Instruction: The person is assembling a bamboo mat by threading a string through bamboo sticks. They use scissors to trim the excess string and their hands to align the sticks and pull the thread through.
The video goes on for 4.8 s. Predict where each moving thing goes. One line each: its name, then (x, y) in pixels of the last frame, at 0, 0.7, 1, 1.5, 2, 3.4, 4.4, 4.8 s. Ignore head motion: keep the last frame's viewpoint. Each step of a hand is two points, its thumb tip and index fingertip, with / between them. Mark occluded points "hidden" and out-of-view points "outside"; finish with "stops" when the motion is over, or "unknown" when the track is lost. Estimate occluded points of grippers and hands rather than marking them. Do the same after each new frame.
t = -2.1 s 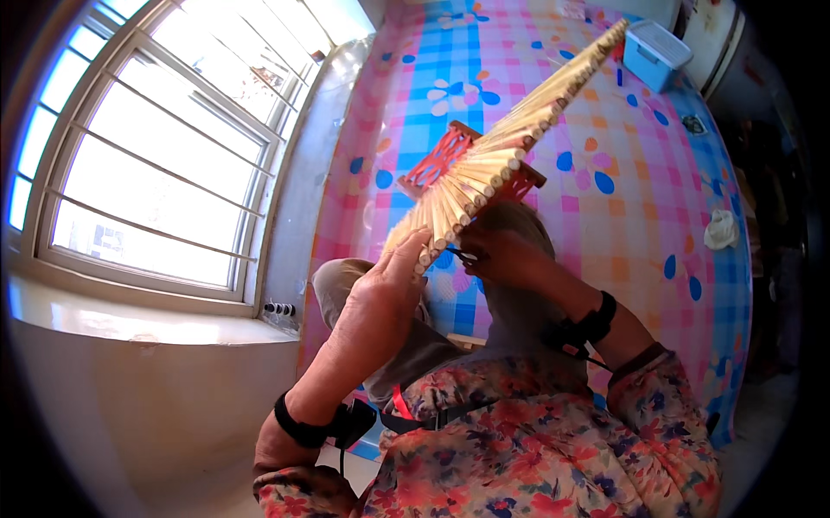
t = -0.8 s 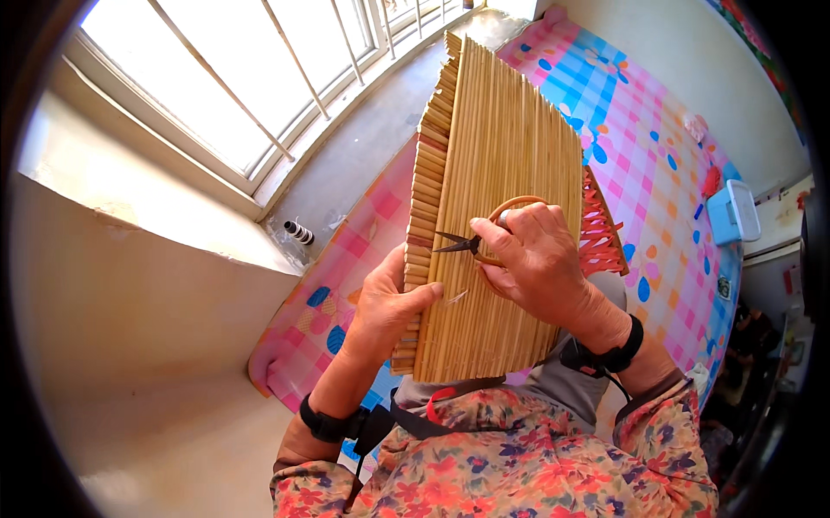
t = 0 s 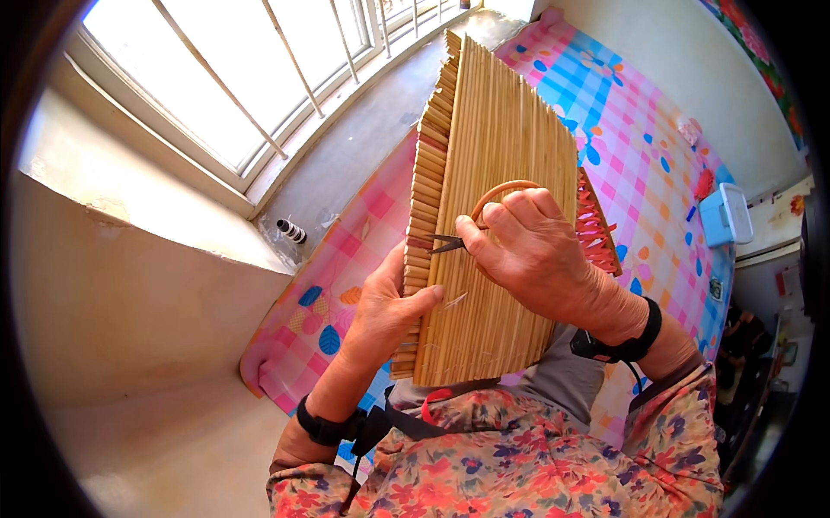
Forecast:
bamboo stick mat: (493, 207) (489, 207) (487, 205) (488, 205) (495, 220) (505, 219) (511, 208) (518, 213)
scissors with tan handles: (464, 242) (446, 240) (451, 243) (460, 244) (485, 279) (468, 265) (478, 268) (478, 268)
left hand: (444, 289)/(434, 240) (445, 287)/(435, 241) (443, 289)/(434, 242) (440, 289)/(432, 247) (430, 298)/(428, 265) (417, 313)/(409, 276) (408, 244)/(412, 230) (404, 235)/(406, 234)
right hand: (491, 250)/(478, 224) (481, 247)/(478, 231) (479, 244)/(471, 227) (463, 263)/(457, 225) (489, 301)/(491, 268) (456, 284)/(456, 254) (475, 285)/(480, 256) (474, 287)/(479, 258)

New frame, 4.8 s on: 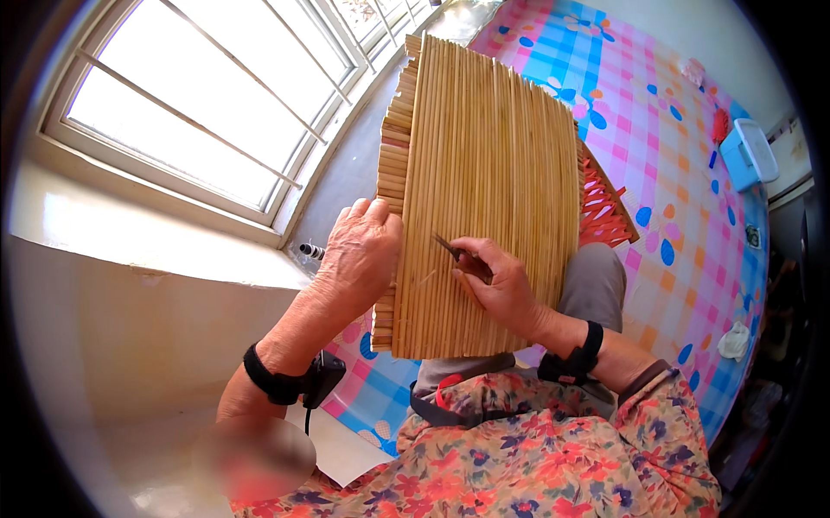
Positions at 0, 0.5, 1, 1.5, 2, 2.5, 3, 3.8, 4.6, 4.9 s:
bamboo stick mat: (482, 197) (481, 197) (483, 201) (482, 201) (477, 203) (473, 204) (468, 213) (616, 283) (604, 311) (607, 299)
scissors with tan handles: (458, 255) (459, 256) (459, 256) (459, 252) (463, 255) (426, 253) (483, 244) (695, 292) (653, 372) (642, 371)
left hand: (383, 239)/(384, 237) (316, 225)/(320, 234) (384, 236)/(378, 236) (351, 297)/(349, 282) (411, 328)/(400, 294) (412, 329)/(405, 292) (416, 343)/(406, 301) (555, 398)/(586, 376) (544, 415)/(551, 395) (550, 389)/(547, 382)
right hand: (459, 272)/(456, 245) (458, 273)/(458, 246) (461, 272)/(459, 245) (459, 270)/(457, 243) (461, 276)/(457, 246) (431, 268)/(423, 243) (468, 256)/(468, 230) (706, 263)/(682, 242) (662, 349)/(649, 326) (650, 344)/(639, 325)

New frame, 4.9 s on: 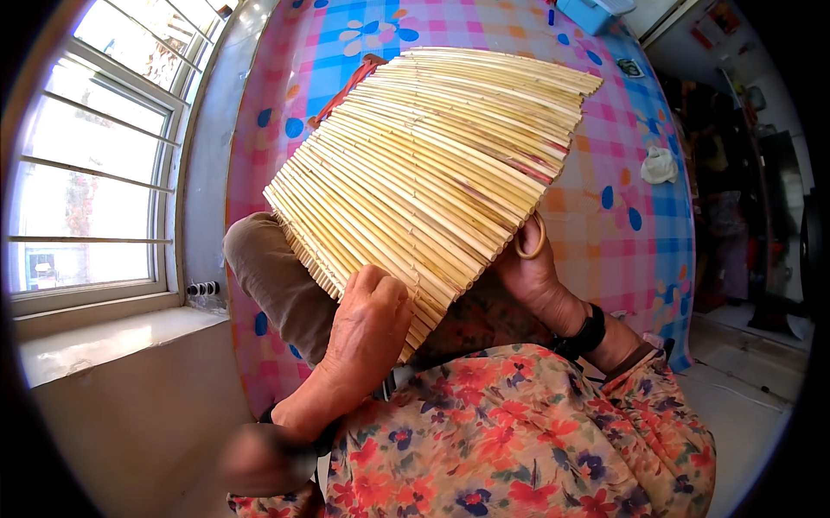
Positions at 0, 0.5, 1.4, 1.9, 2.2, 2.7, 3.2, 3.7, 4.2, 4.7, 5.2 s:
bamboo stick mat: (425, 181) (429, 174) (440, 149) (423, 176) (421, 179) (437, 148) stops
scissors with tan handles: (529, 236) (520, 236) (512, 234) (532, 236) (533, 237) (508, 236) (489, 235) (488, 237) (492, 239) (501, 238) (503, 238)
left hand: (409, 304)/(401, 298) (415, 292)/(407, 289) (395, 295)/(389, 297) (399, 295)/(397, 293) (413, 294)/(407, 290) (398, 291)/(391, 289) (395, 290)/(389, 282) (391, 284)/(384, 281) (398, 289)/(389, 292) (398, 292)/(389, 292) (384, 295)/(389, 286)
right hand: (520, 202)/(496, 190) (514, 206)/(489, 196) (512, 208)/(488, 199) (517, 211)/(506, 201) (516, 212)/(505, 202) (489, 213)/(478, 200) (474, 212)/(468, 188) (473, 215)/(468, 190) (477, 215)/(473, 188) (485, 213)/(476, 194) (488, 212)/(475, 197)

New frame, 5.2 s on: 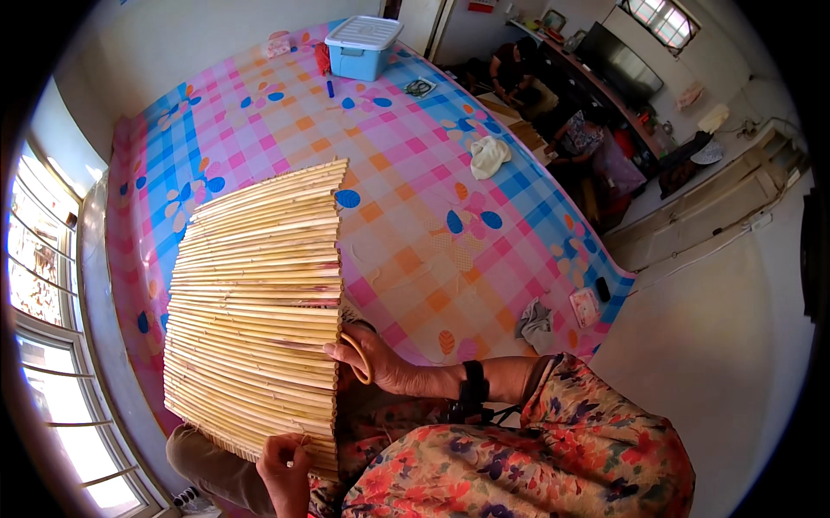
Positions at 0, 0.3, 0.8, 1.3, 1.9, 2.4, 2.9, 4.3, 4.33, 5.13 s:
bamboo stick mat: (254, 313) (255, 314) (253, 315) (253, 314) (254, 314) (256, 345) (257, 349) (242, 361) (242, 361) (243, 354)
scissors with tan handles: (355, 355) (356, 356) (356, 354) (357, 354) (359, 352) (370, 341) (370, 334) (335, 408) (336, 408) (341, 430)
left hand: (302, 449)/(300, 440) (306, 446)/(306, 442) (306, 445)/(299, 434) (310, 462)/(305, 451) (306, 462)/(300, 451) (314, 473)/(306, 467) (288, 487)/(274, 478) (317, 450)/(302, 440) stops
right hand: (326, 346)/(313, 334) (326, 346)/(313, 332) (325, 346)/(312, 332) (325, 345)/(315, 334) (328, 343)/(318, 330) (339, 332)/(335, 332) (340, 322)/(332, 326) (358, 411)/(326, 396) (359, 410)/(326, 395) (354, 419)/(321, 411)

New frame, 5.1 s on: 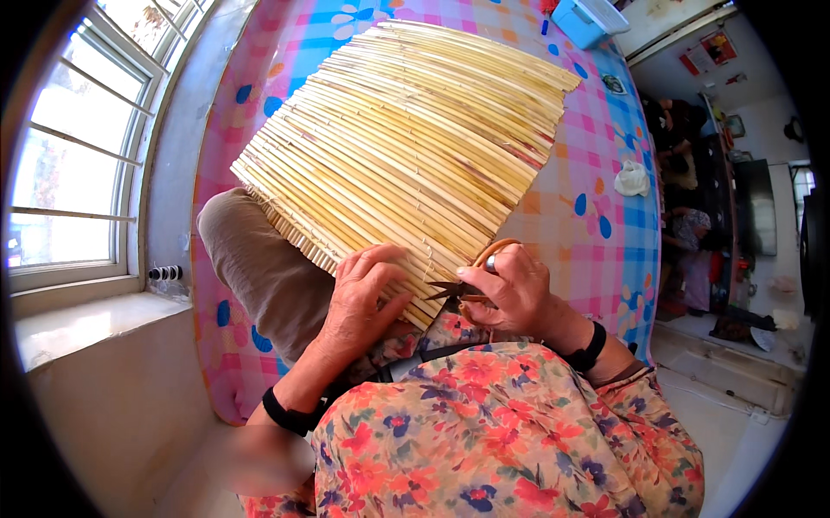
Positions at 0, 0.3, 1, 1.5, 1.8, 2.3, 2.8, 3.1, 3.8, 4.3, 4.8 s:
bamboo stick mat: (406, 155) (405, 157) (403, 155) (400, 147) (401, 147) (402, 144) (401, 139) (408, 138) stops
scissors with tan handles: (459, 289) (475, 260) (466, 262) (465, 261) (466, 263) (466, 248) (488, 257) (517, 198) (506, 194) stops
left hand: (405, 297)/(401, 277) (409, 294)/(406, 275) (412, 293)/(407, 275) (416, 293)/(414, 273) (417, 292)/(414, 270) (428, 283)/(422, 261) (437, 264)/(421, 251) (434, 252)/(423, 246) (426, 252)/(422, 255) (422, 250)/(415, 254) (435, 244)/(425, 245)
right hand: (473, 287)/(465, 256) (492, 278)/(485, 243) (471, 280)/(470, 247) (472, 279)/(473, 246) (472, 278)/(474, 249) (476, 264)/(474, 236) (492, 269)/(494, 239) (510, 196)/(506, 181) (475, 189)/(483, 172) stops

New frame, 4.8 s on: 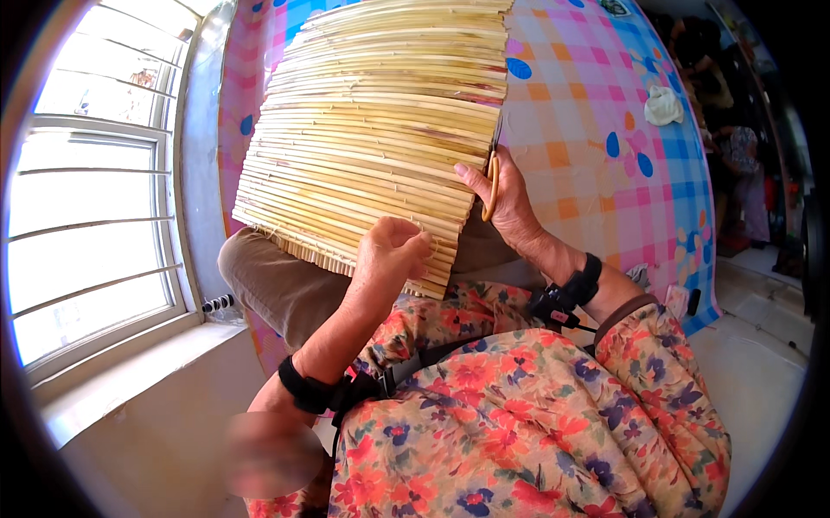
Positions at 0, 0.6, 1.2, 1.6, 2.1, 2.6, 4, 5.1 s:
bamboo stick mat: (376, 129) (376, 134) (370, 141) (366, 137) (366, 141) (366, 143) (210, 139) (360, 122)
scissors with tan handles: (493, 163) (510, 199) (459, 259) (461, 252) (499, 235) (507, 155) (343, 171) (328, 138)
left hand: (424, 235)/(419, 235) (407, 243)/(403, 238) (416, 246)/(407, 240) (420, 249)/(413, 245) (408, 251)/(403, 238) (376, 270)/(370, 247) (163, 288)/(165, 269) (286, 184)/(292, 176)
right hand: (457, 166)/(467, 148) (491, 207)/(489, 206) (440, 267)/(461, 285) (442, 259)/(466, 280) (479, 241)/(479, 243) (493, 148)/(488, 156) (347, 203)/(328, 162) (338, 149)/(325, 134)

